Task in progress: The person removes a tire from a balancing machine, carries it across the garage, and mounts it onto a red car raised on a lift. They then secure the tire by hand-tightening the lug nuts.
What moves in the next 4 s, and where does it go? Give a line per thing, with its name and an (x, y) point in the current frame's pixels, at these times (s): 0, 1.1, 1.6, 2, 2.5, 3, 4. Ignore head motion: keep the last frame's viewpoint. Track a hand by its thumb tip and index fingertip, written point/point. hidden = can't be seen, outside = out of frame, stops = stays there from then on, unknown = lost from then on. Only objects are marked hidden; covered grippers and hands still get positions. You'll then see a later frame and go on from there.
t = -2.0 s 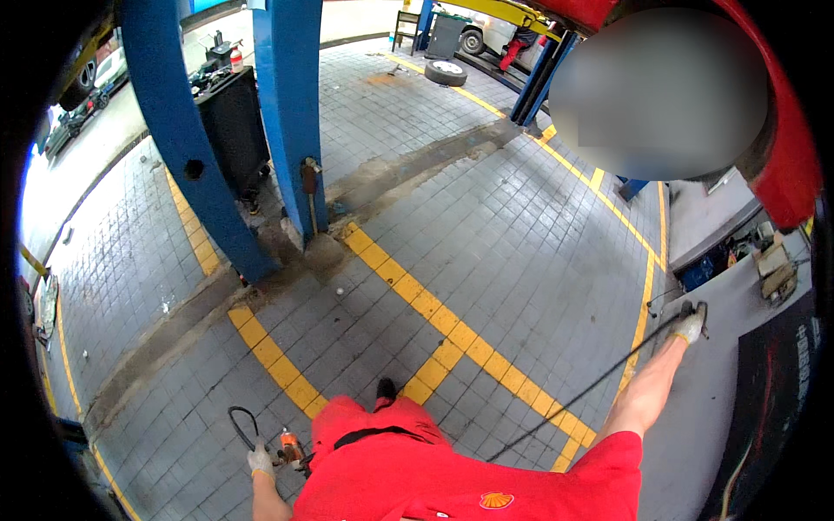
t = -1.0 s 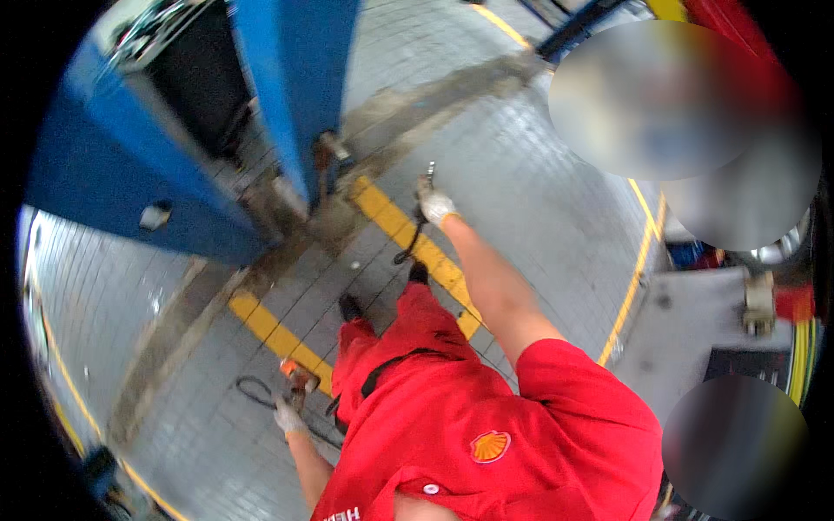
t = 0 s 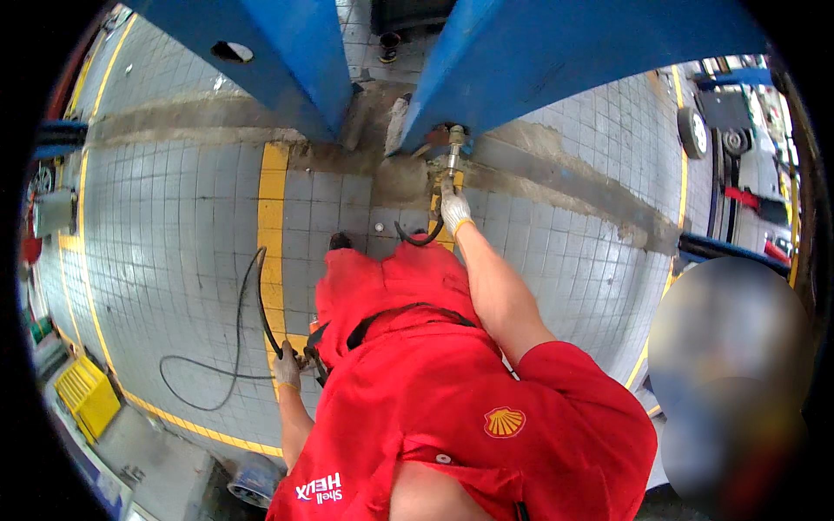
black air hose: (420, 241) (417, 223) (407, 268) (415, 332) (203, 414) (203, 414) hidden
orange pneumatic impact wrench: (314, 349) (291, 253) (316, 239) (329, 291) hidden hidden hidden
left hand: (284, 340)/(294, 351) (261, 256)/(269, 263) (257, 221)/(263, 226) (383, 277)/(388, 270) (477, 411)/(476, 403) (522, 449)/(522, 441) (591, 443)/(588, 440)
right hand: (444, 181)/(441, 192) (481, 306)/(478, 312) (435, 387)/(431, 389) (415, 436)/(408, 432) (460, 482)/(458, 474) (385, 471)/(382, 465) (534, 476)/(532, 476)

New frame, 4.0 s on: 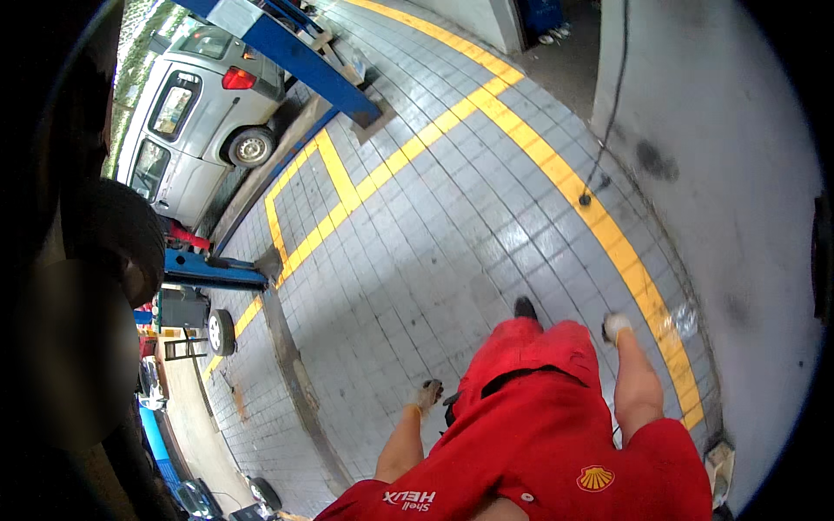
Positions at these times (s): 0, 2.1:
left hand: (440, 379)/(443, 383) (375, 38)/(380, 43)
right hand: (609, 329)/(612, 324) outside

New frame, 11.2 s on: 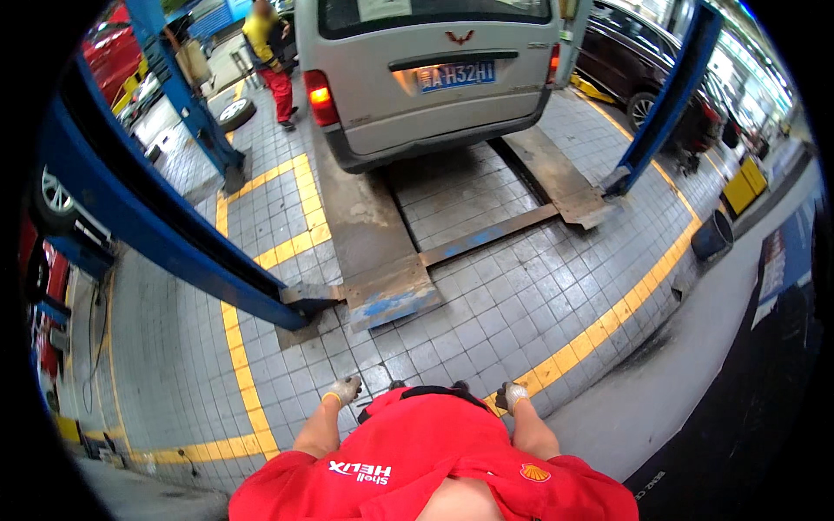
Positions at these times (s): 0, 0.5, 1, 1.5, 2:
left hand: (358, 378)/(359, 388) (360, 384)/(363, 394) (352, 402)/(357, 410) (346, 403)/(352, 413) (345, 390)/(350, 400)
right hand: (503, 384)/(499, 385) (501, 378)/(495, 377) (492, 365)/(488, 365) (481, 363)/(477, 363) (487, 363)/(483, 365)

